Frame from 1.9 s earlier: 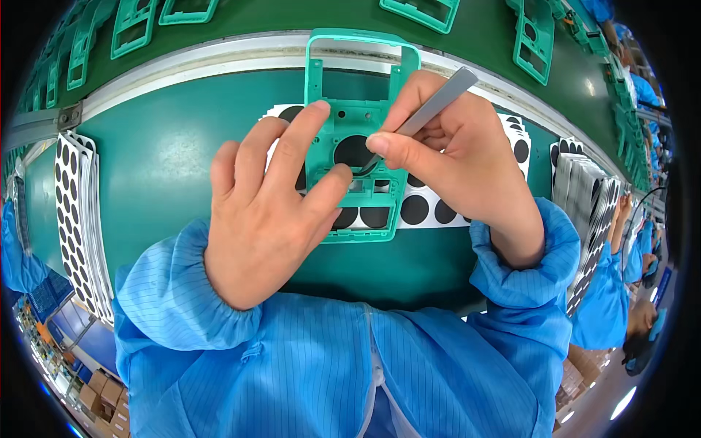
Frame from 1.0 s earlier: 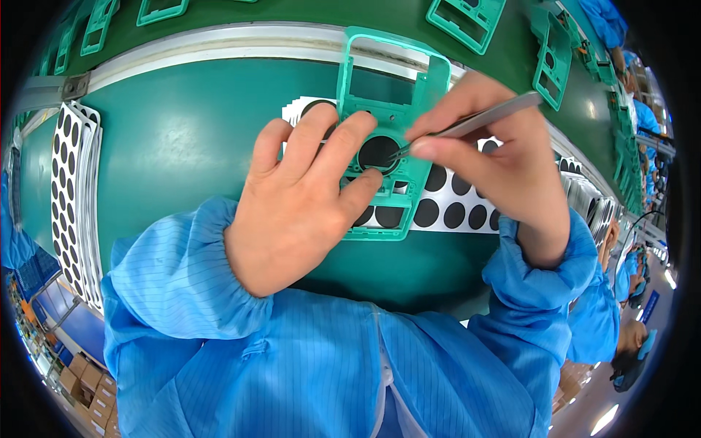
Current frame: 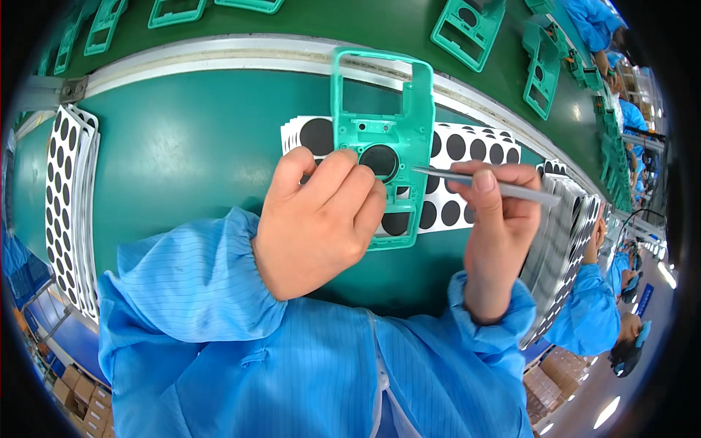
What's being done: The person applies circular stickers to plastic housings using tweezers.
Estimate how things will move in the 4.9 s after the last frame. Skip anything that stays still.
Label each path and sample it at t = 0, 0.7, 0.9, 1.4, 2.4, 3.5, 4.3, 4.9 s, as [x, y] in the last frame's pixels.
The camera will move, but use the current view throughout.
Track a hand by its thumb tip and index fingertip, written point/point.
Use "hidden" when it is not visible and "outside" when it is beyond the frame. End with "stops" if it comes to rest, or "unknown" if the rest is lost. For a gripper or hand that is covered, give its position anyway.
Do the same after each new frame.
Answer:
metal tweezers: [487, 185] [511, 206] [505, 216] [461, 177] [478, 240] [328, 142] [324, 131] [324, 118]
green plastic housing: [380, 149] [396, 157] [400, 160] [382, 177] [334, 217] [322, 192] [318, 177] [315, 167]
black ring sticker: [379, 163] [404, 156] [407, 154] [387, 166] hidden [308, 215] [302, 201] [304, 185]
left hand: [349, 216]/[373, 186] [353, 104]/[379, 92] [329, 164]/[356, 135] [342, 204]/[360, 173] [357, 169]/[374, 180] [300, 276]/[315, 247] unknown
right hand: [478, 173]/[489, 170] [524, 212]/[518, 208] [510, 208]/[508, 203] [436, 159]/[455, 163] [448, 252]/[487, 225] [308, 191]/[328, 168] [303, 177]/[322, 159] [305, 157]/[326, 143]

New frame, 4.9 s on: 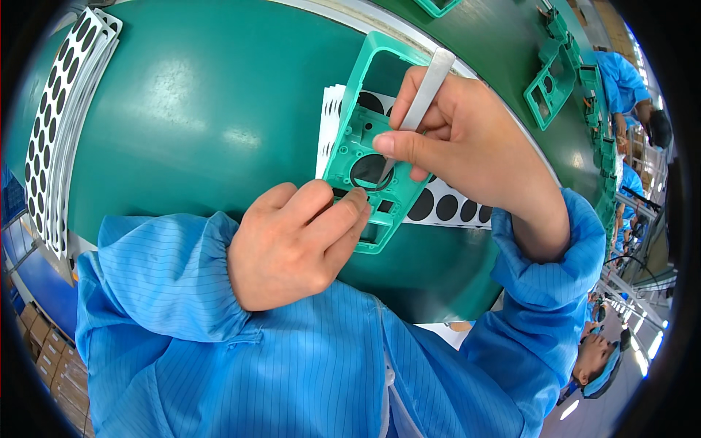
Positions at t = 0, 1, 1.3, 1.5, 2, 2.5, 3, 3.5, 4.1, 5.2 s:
metal tweezers: [416, 112] [408, 104] [411, 101] [409, 102] [386, 137] [372, 92] [359, 81] [352, 92] [368, 81] [331, 64]
green plastic housing: [377, 154] [369, 145] [371, 139] [368, 138] [353, 135] [346, 128] [337, 125] [328, 122] [331, 113] [306, 108]
black ring sticker: [372, 172] [365, 162] [366, 156] [364, 155] [346, 150] [338, 145] [330, 142] [316, 136] [319, 124] [294, 116]
left hand: [329, 235]/[357, 208] [324, 221]/[352, 194] [326, 213]/[350, 189] [323, 213]/[347, 188] [325, 211]/[333, 200] [309, 207]/[321, 195] [300, 206]/[311, 194] [291, 202]/[302, 192] [292, 190]/[308, 178] unknown
right hand: [382, 143]/[409, 138] [375, 135]/[396, 126] [378, 133]/[400, 121] [375, 135]/[397, 121] [366, 152]/[384, 141] [350, 132]/[371, 114] [337, 119]/[358, 101] [322, 132]/[351, 121] [336, 120]/[355, 110] [304, 95]/[328, 82]

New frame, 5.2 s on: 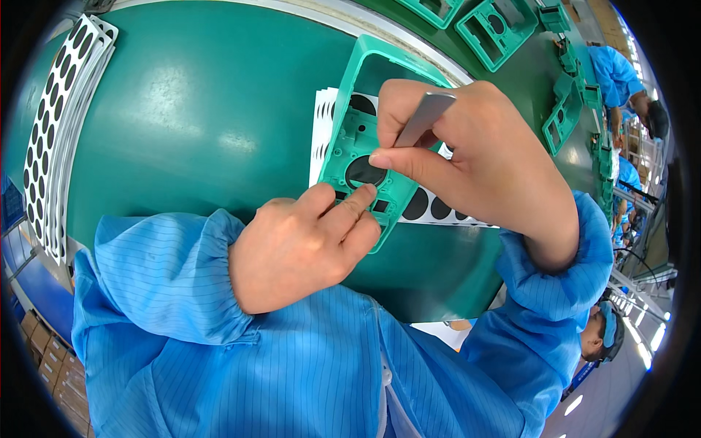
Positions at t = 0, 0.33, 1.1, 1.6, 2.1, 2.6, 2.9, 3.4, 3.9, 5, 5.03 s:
metal tweezers: [412, 131] [378, 179] [549, 151] [490, 173] [438, 193] [439, 203] [434, 200] [410, 232] [379, 268] [481, 185] [481, 184]
green plastic housing: [364, 156] [360, 155] [482, 33] [529, 76] [537, 89] stops
black ring sticker: [366, 173] [351, 174] [480, 46] [527, 77] [537, 90] stops
black ring sticker: hidden hidden hidden hidden hidden [356, 197] [356, 197] [356, 197] [350, 205] [433, 142] [433, 141]
right hand: [384, 158]/[410, 150] [369, 175]/[375, 164] [519, 130]/[522, 101] [548, 91]/[555, 99] [439, 180]/[419, 182] [410, 194]/[417, 188] [407, 194]/[417, 190] [385, 213]/[405, 212] [352, 252]/[377, 258] [490, 180]/[482, 181] [491, 180]/[482, 180]

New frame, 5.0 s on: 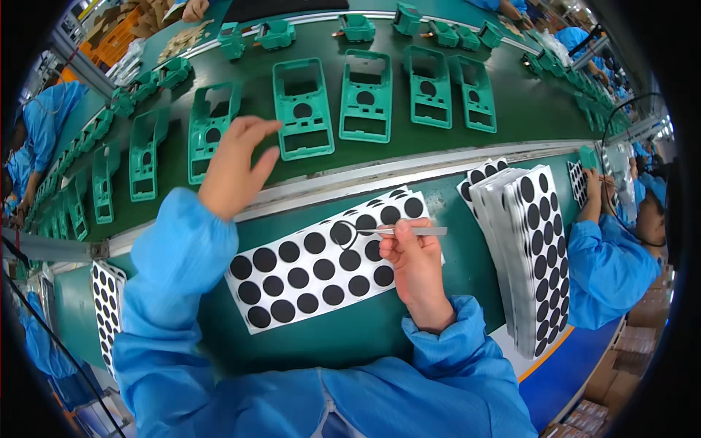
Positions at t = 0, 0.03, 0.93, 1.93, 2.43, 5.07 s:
metal tweezers: [402, 231] [401, 231] [435, 245] [449, 244] [438, 236] [317, 322]
black ring sticker: [343, 233] [341, 233] [363, 256] [382, 247] [372, 229] [261, 291]
left hand: [279, 168]/[288, 139] [283, 150]/[291, 122] [421, 99]/[421, 86] [363, 70]/[363, 52] [283, 108]/[287, 106] unknown
right hand: [404, 223]/[403, 226] [404, 223]/[402, 225] [437, 237]/[434, 242] [450, 238]/[449, 240] [440, 227]/[439, 230] [306, 317]/[320, 310]

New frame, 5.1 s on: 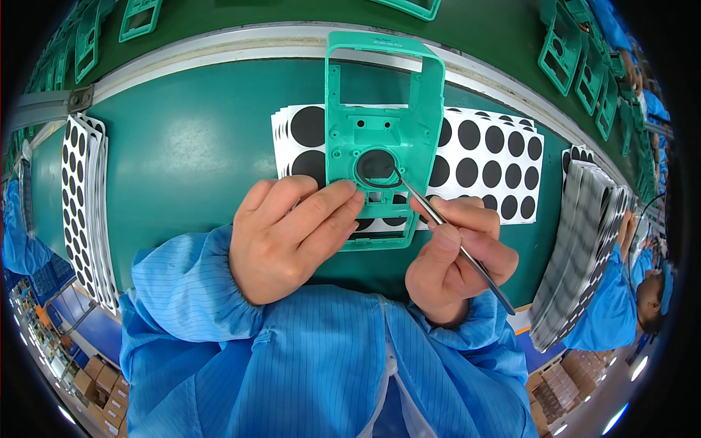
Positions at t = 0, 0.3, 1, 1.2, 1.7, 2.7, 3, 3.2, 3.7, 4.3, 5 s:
metal tweezers: [456, 243] [451, 243] [450, 240] [452, 237] [465, 221] [458, 220] [468, 220] [465, 220] [457, 155] [441, 137] [443, 134]
right hand: [437, 230]/[471, 227] [432, 229]/[465, 229] [410, 223]/[445, 226] [410, 216]/[443, 219] [423, 191]/[455, 193] [418, 193]/[443, 196] [441, 192]/[462, 196] [429, 191]/[451, 197] [416, 164]/[433, 149] [396, 167]/[415, 152] [400, 163]/[420, 154]

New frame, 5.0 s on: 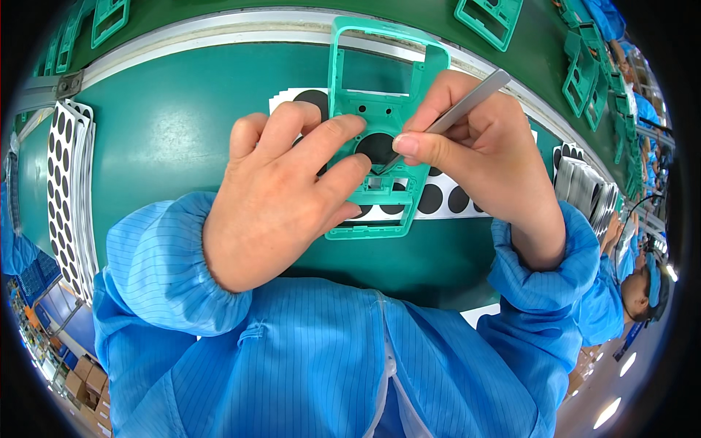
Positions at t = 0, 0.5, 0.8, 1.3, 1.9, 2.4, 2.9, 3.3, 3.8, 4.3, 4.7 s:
metal tweezers: [442, 123] [445, 122] [444, 124] [456, 127] [439, 112] [438, 108] [426, 93] [412, 85] [547, 58] hidden hidden
green plastic housing: [381, 132] [383, 134] [383, 135] [386, 135] [388, 135] [388, 137] [390, 136] [391, 138] [390, 134] [485, 85] [563, 72]
black ring sticker: [376, 151] [378, 153] [379, 153] [382, 154] [385, 155] [387, 157] [388, 155] [391, 158] [386, 152] [480, 91] [561, 73]
left hand: [332, 215]/[358, 168] [335, 216]/[359, 169] [338, 216]/[362, 175] [338, 213]/[372, 182] [332, 213]/[379, 179] [333, 214]/[383, 178] [335, 213]/[386, 177] [337, 214]/[391, 178] [342, 206]/[403, 164] [377, 240]/[433, 155] [336, 228]/[381, 164]
right hand: [398, 150]/[419, 141] [400, 146]/[419, 139] [399, 147]/[419, 140] [403, 156]/[425, 144] [401, 148]/[424, 136] [402, 144]/[430, 134] [400, 136]/[425, 114] [393, 139]/[417, 115] [490, 83]/[481, 64] [513, 134]/[506, 145] [569, 83]/[572, 93]

